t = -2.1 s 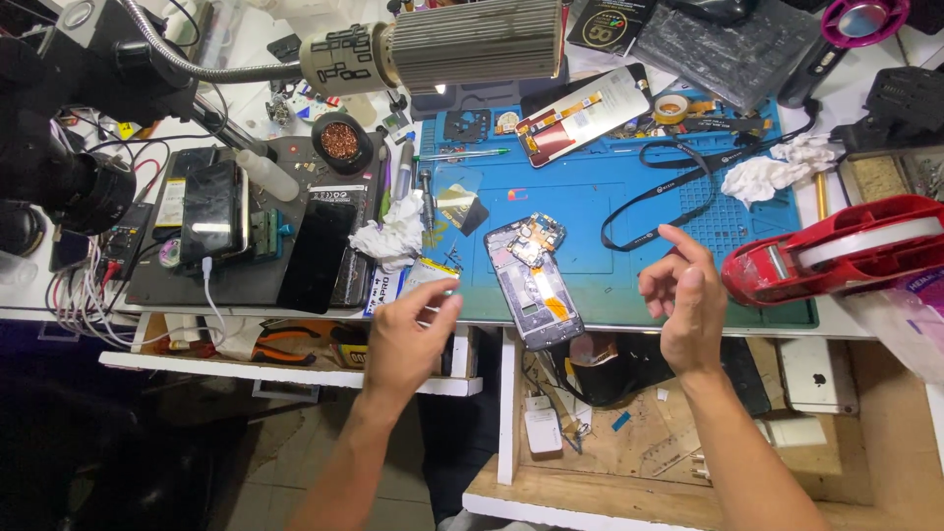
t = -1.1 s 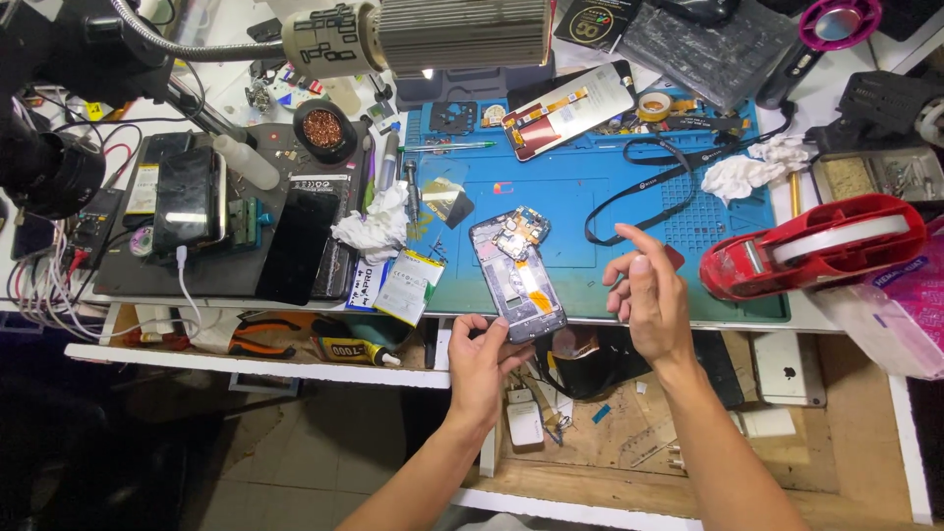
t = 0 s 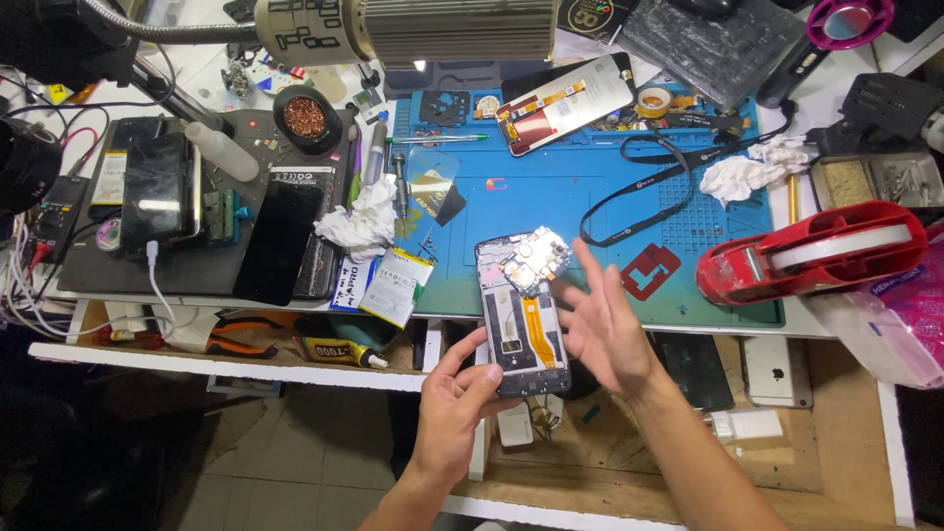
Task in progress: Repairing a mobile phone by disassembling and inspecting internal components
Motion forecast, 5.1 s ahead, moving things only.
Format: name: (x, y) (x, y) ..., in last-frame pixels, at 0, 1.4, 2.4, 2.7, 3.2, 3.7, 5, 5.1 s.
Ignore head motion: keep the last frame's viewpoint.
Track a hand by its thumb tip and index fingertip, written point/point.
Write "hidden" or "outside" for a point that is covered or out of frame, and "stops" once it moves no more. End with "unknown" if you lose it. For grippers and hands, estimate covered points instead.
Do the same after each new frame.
opened phone frame: (522, 316) (601, 340) (593, 347) (565, 350) (555, 351) (540, 353) (563, 399) (564, 399)
phone motherboard with copper shield: (535, 260) (605, 276) (598, 283) (582, 292) (582, 305) (538, 335) (546, 367) (548, 366)
left hand: (496, 368)/(489, 332) (517, 417)/(528, 398) (515, 370)/(534, 349) (508, 361)/(521, 337) (511, 343)/(508, 315) (509, 335)/(496, 319) (511, 380)/(579, 332) (517, 384)/(579, 336)
right hand: (609, 267)/(568, 241) (670, 283)/(565, 257) (610, 305)/(561, 252) (577, 325)/(544, 263) (561, 350)/(541, 287) (539, 343)/(512, 337) (599, 317)/(503, 358) (599, 316)/(504, 359)

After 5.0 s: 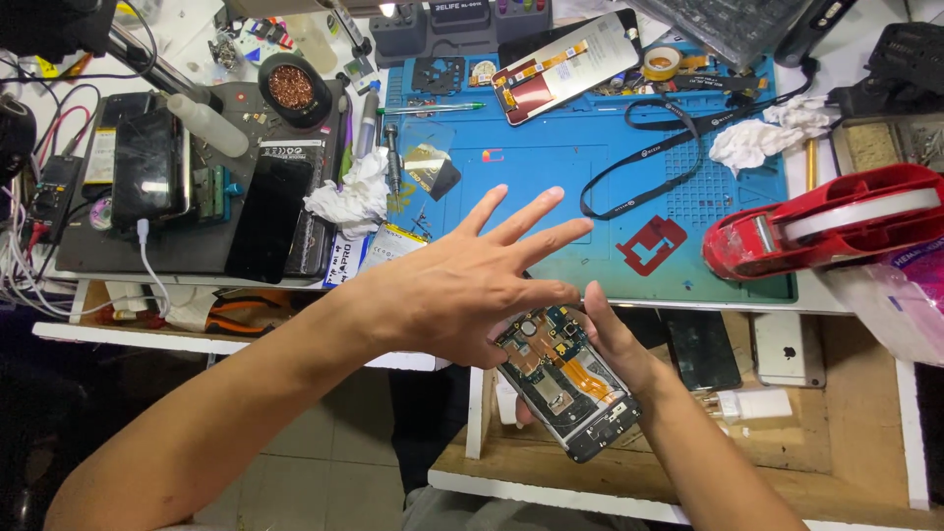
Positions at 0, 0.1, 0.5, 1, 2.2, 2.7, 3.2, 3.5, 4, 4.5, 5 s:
opened phone frame: (558, 375) (559, 375) (560, 373) (561, 378) (562, 369) (559, 307) (569, 299) (563, 304) (571, 303) (563, 314) (569, 332)
phone motherboard with copper shield: (537, 339) (539, 339) (541, 340) (539, 345) (542, 333) (528, 292) (532, 318) (537, 320) (547, 327) (560, 345) (575, 361)
left hand: (503, 355)/(574, 304) (510, 359)/(575, 309) (528, 365)/(570, 311) (521, 372)/(569, 311) (533, 357)/(549, 296) (542, 331)/(488, 272) (557, 344)/(504, 301) (561, 345)/(507, 302) (580, 352)/(512, 311) (466, 311)/(461, 289) (463, 335)/(468, 322)
right hand: (596, 288)/(498, 333) (597, 288)/(498, 335) (596, 287)/(497, 320) (591, 282)/(497, 323) (599, 268)/(500, 320) (628, 261)/(517, 264) (656, 267)/(533, 255) (652, 276)/(526, 263) (651, 280)/(530, 262) (634, 257)/(515, 270) (597, 267)/(504, 305)

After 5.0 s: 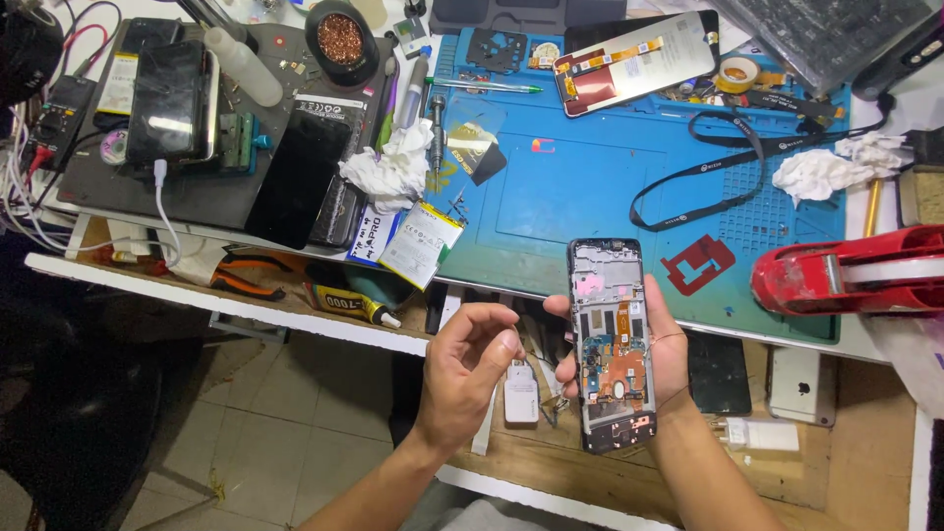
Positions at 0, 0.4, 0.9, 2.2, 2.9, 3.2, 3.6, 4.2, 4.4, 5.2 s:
opened phone frame: (612, 344) (611, 354) (608, 355) (598, 363) (589, 357) (584, 355) (582, 355) (581, 356) (577, 354) (591, 350)
phone motherboard with copper shield: (615, 375) (619, 387) (618, 387) (611, 398) (598, 393) (594, 391) (590, 391) (589, 393) (585, 391) (597, 387)
left hand: (512, 335)/(516, 322) (560, 338)/(574, 336) (564, 346)/(572, 354) (552, 357)/(558, 347) (556, 351)/(558, 338) (549, 346)/(551, 337) (543, 345)/(543, 340) (533, 344)/(536, 349) (528, 338)/(538, 327) (536, 331)/(542, 321)
right hand: (652, 281)/(546, 306) (638, 279)/(529, 300) (628, 282)/(539, 292) (623, 283)/(529, 305) (626, 288)/(517, 306) (633, 286)/(526, 304) (629, 295)/(530, 318) (627, 297)/(526, 315) (624, 298)/(529, 324) (635, 300)/(539, 304)

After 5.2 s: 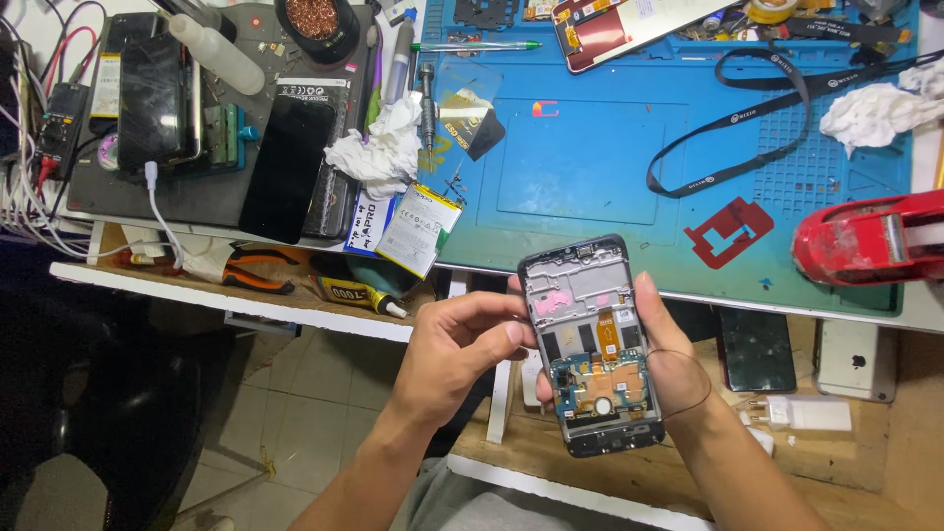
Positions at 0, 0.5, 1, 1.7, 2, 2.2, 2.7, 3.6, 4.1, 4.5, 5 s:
opened phone frame: (592, 345) (603, 360) (605, 362) (605, 356) (605, 355) (604, 358) (610, 358) (619, 354) stops
phone motherboard with copper shield: (599, 386) (618, 397) (618, 399) (618, 390) (618, 390) (615, 393) (625, 389) (634, 391) (639, 395) stops
left hand: (528, 328)/(535, 316) (542, 349)/(541, 350) (547, 351)/(542, 349) (547, 336)/(544, 336) (544, 338)/(549, 337) (548, 340)/(544, 338) (553, 334)/(559, 335) (564, 347)/(564, 330) (564, 356)/(565, 349) (564, 360)/(564, 355) (562, 364)/(560, 368)
right hand: (640, 288)/(534, 296) (632, 274)/(533, 313) (636, 277)/(532, 311) (638, 268)/(524, 302) (639, 268)/(523, 302) (640, 269)/(520, 301) (638, 268)/(525, 306) (642, 267)/(561, 342) (638, 270)/(562, 329) (640, 273)/(567, 325) (643, 273)/(565, 335)

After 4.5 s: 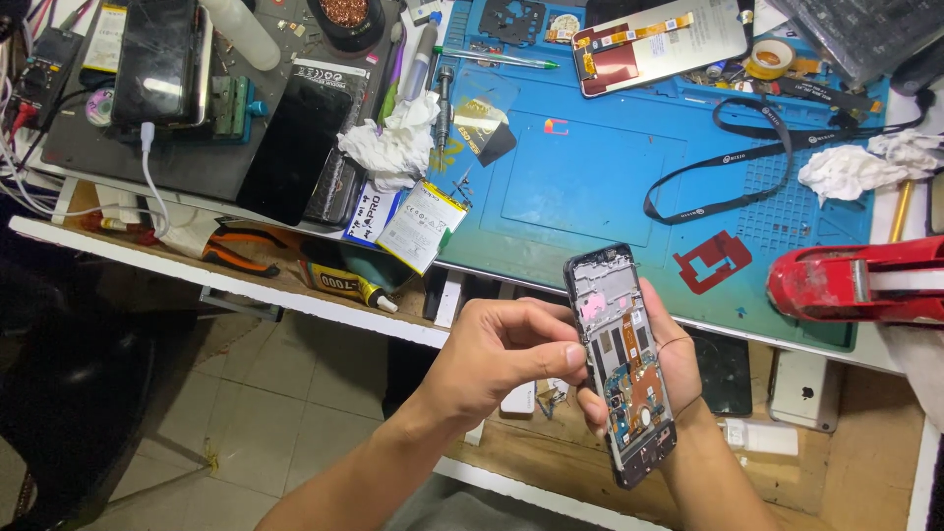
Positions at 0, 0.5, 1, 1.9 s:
opened phone frame: (621, 364) (620, 365) (617, 365) (590, 347)
phone motherboard with copper shield: (634, 403) (634, 404) (629, 407) (595, 388)
left hand: (579, 356)/(578, 352) (581, 358)/(577, 362) (568, 354)/(569, 354) (548, 322)/(549, 326)
right hand: (640, 286)/(570, 328) (643, 286)/(567, 337) (649, 280)/(538, 300) (653, 295)/(543, 304)

